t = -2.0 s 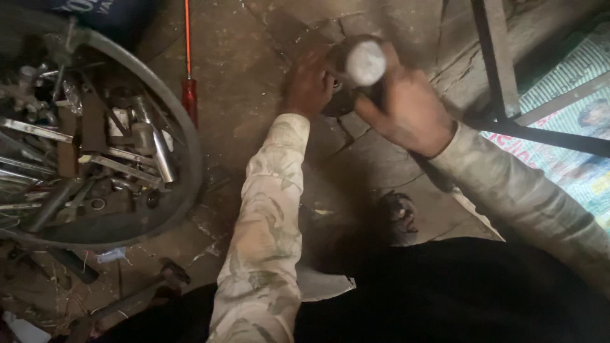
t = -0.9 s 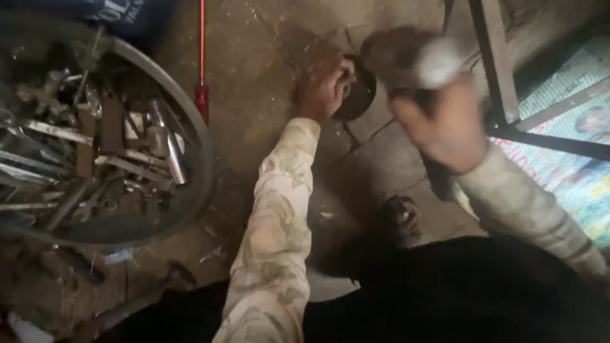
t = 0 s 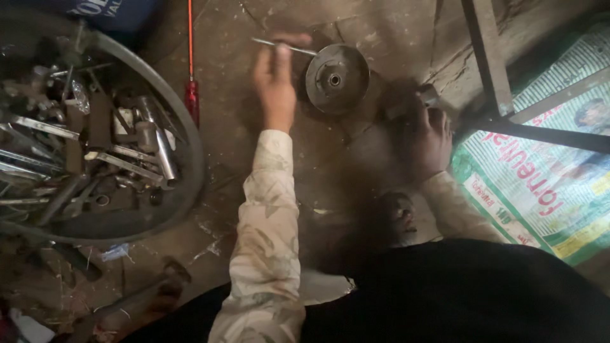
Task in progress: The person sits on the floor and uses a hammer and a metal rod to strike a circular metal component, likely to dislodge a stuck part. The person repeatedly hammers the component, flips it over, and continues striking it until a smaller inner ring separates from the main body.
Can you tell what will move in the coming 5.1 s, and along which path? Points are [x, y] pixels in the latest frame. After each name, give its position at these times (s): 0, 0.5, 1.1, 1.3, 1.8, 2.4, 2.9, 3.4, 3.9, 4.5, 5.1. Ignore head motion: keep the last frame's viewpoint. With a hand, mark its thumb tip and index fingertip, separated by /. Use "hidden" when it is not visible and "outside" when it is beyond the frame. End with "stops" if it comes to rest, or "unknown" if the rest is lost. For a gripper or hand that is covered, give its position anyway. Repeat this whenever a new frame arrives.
thin metal punch rod: [285, 47] [283, 85] [286, 117] [289, 107] [292, 107] [290, 80] [287, 56] [303, 48] [305, 51] [325, 61] [323, 58]
round metal drum with hub: [336, 79] [334, 80] [327, 120] [328, 119] [326, 105] [327, 78] [331, 78] [333, 78] [336, 80] [337, 79] [329, 69]
left hand: [282, 46]/[294, 40] [281, 70]/[291, 70] [291, 114]/[294, 121] [295, 103]/[295, 113] [296, 110]/[295, 121] [294, 81]/[286, 83] [297, 67]/[288, 76] [311, 50]/[316, 50] [309, 50]/[315, 48] [325, 62]/[332, 58] [322, 62]/[327, 59]
right hand: [405, 118]/[417, 91] [359, 97]/[361, 78] [349, 102]/[358, 82] [345, 120]/[358, 98] [351, 106]/[355, 77] [353, 81]/[357, 42] [351, 83]/[359, 43] [355, 80]/[361, 38] [357, 80]/[365, 40] [354, 75]/[364, 40] [393, 122]/[407, 98]

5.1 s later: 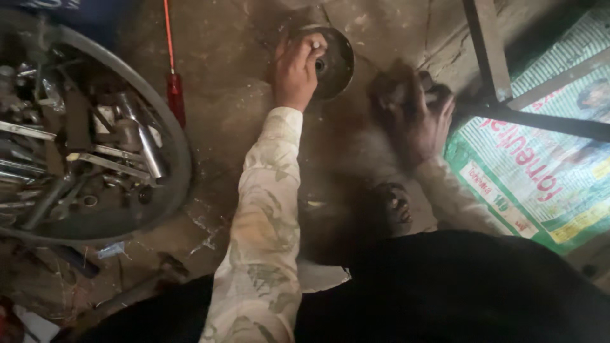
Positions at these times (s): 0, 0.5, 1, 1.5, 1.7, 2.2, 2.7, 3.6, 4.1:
heavy steel-headed hammer: [414, 95] [407, 34] [345, 46] outside [353, 22] [403, 85] [408, 88] stops
thin metal punch rod: [315, 45] [327, 44] [330, 41] [333, 38] [326, 27] [312, 36] [305, 50] [293, 43] [294, 63]
round metal drum with hub: [322, 64] [322, 64] [322, 64] [322, 64] [322, 64] [322, 64] [320, 56] [346, 57] [331, 83]
left hand: [314, 48]/[318, 46] [324, 46]/[325, 42] [314, 45]/[329, 28] [327, 40]/[332, 30] [323, 41]/[331, 29] [309, 43]/[316, 38] [306, 47]/[313, 35] [284, 41]/[296, 35] [295, 65]/[306, 53]
right hand: [391, 110]/[406, 84] [402, 89]/[404, 54] [333, 78]/[359, 5] [368, 58]/[375, 34] [336, 74]/[351, 57] [398, 111]/[415, 73] [338, 57]/[345, 21] [369, 60]/[375, 78] [351, 97]/[372, 60]

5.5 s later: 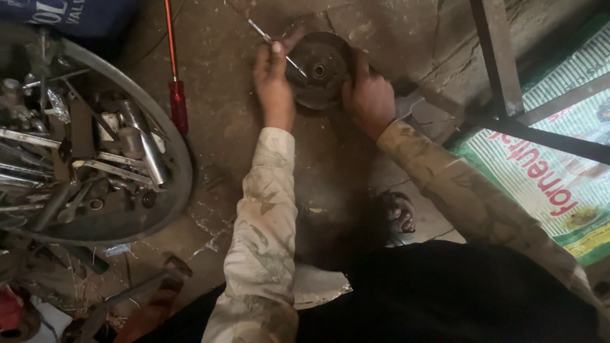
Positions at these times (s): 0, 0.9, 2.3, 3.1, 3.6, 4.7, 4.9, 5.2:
heavy steel-headed hammer: [408, 103] [408, 103] [408, 103] [407, 114] [356, 50] [399, 94] [405, 102] [397, 106]
thin metal punch rod: [277, 49] [295, 43] [311, 50] [325, 55] [327, 52] [285, 45] [253, 46] [253, 78]
left hand: [274, 46]/[285, 41] [304, 47]/[305, 42] [315, 54]/[316, 47] [320, 56]/[327, 49] [317, 63]/[328, 47] [300, 48]/[302, 40] [262, 49]/[267, 38] [243, 73]/[261, 74]
right hand: [349, 77]/[358, 45] [348, 78]/[360, 50] [351, 76]/[364, 46] [388, 123]/[408, 89] [350, 84]/[373, 70] [400, 100]/[415, 76] [404, 118]/[421, 92] [351, 88]/[366, 67]

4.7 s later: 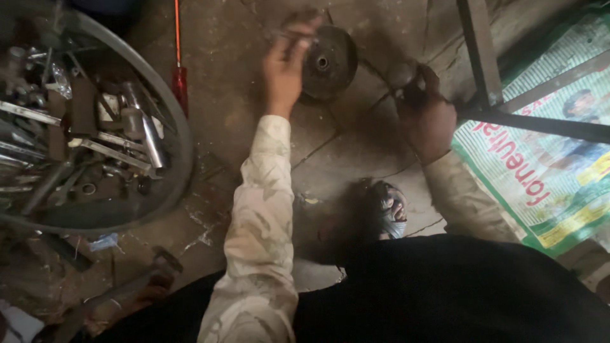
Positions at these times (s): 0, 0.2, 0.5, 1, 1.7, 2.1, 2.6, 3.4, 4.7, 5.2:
heavy steel-headed hammer: [405, 81] [408, 90] [407, 111] stops
thin metal punch rod: [294, 36] [263, 36] [257, 70] [274, 64] [198, 52] [170, 23] [200, 34] [358, 49] hidden hidden
round metal drum with hub: [324, 63] [324, 63] [316, 67] [338, 94] outside outside [372, 22] [416, 67] hidden outside
left hand: [307, 40]/[310, 32] [272, 38]/[276, 29] [248, 64]/[264, 68] [268, 61]/[291, 63] [189, 45]/[214, 42] [191, 45]/[187, 55] [208, 42]/[230, 45] [356, 44]/[368, 52] outside outside
right hand: [400, 93]/[414, 71] [401, 111]/[417, 87] [351, 83]/[364, 65] [341, 131]/[361, 63] [401, 58]/outside [355, 64]/outside [353, 65]/outside [383, 91]/[400, 76] [410, 125]/[423, 89] [380, 87]/[392, 15]

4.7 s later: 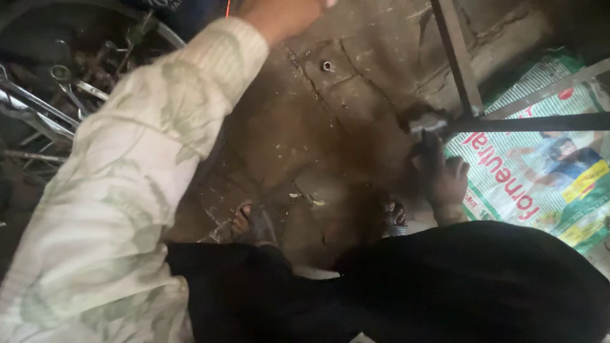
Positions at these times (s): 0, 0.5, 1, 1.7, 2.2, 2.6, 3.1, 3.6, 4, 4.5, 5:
thin metal punch rod: hidden hidden outside outside [316, 46] [321, 114] [300, 57] [299, 56] [312, 52] stops
round metal drum with hub: hidden outside [389, 13] [323, 57] [335, 88] [336, 141] [331, 83] stops
left hand: [337, 14]/[321, 12] outside outside outside/[298, 10] [322, 78]/[315, 51] [331, 131]/[321, 123] [322, 72]/[308, 67] [321, 71]/[301, 59] [314, 56]/[315, 49] stops
right hand: [414, 146]/[426, 116] [400, 99]/[412, 47] [429, 25]/outside [353, 29]/[343, 7] [363, 71]/[356, 46] [344, 128]/[345, 118] [344, 67]/[346, 53] [343, 67]/[346, 55] [344, 66]/[348, 57] stops

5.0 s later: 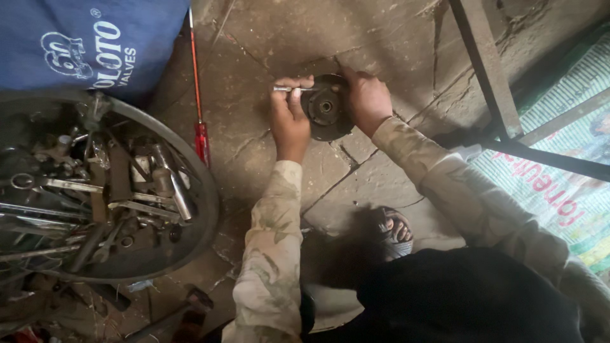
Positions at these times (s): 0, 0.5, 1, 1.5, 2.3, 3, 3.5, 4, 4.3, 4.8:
heavy steel-headed hammer: [465, 152] [465, 152] [465, 152] [453, 161] [365, 150] [342, 135] [417, 120] [406, 141] stops
thin metal punch rod: [294, 90] [304, 90] [321, 98] [325, 99] [325, 95] [320, 88] [317, 82] [309, 90] [306, 94] [331, 101]
left hand: [296, 89]/[298, 86] [306, 91]/[310, 87] [320, 97]/[326, 90] [322, 102]/[326, 96] [321, 99]/[326, 94] [327, 112]/[339, 107] [309, 91]/[306, 76] [309, 92]/[311, 89] [309, 94]/[311, 92] [323, 98]/[329, 95]
right hand: [339, 85]/[342, 74] [337, 87]/[341, 72] [411, 124]/[420, 96] [439, 185]/[468, 160] [337, 163]/[339, 116] [338, 152]/[345, 112] [405, 130]/[429, 97] [401, 153]/[410, 123] [401, 154]/[408, 124] [398, 160]/[407, 122]

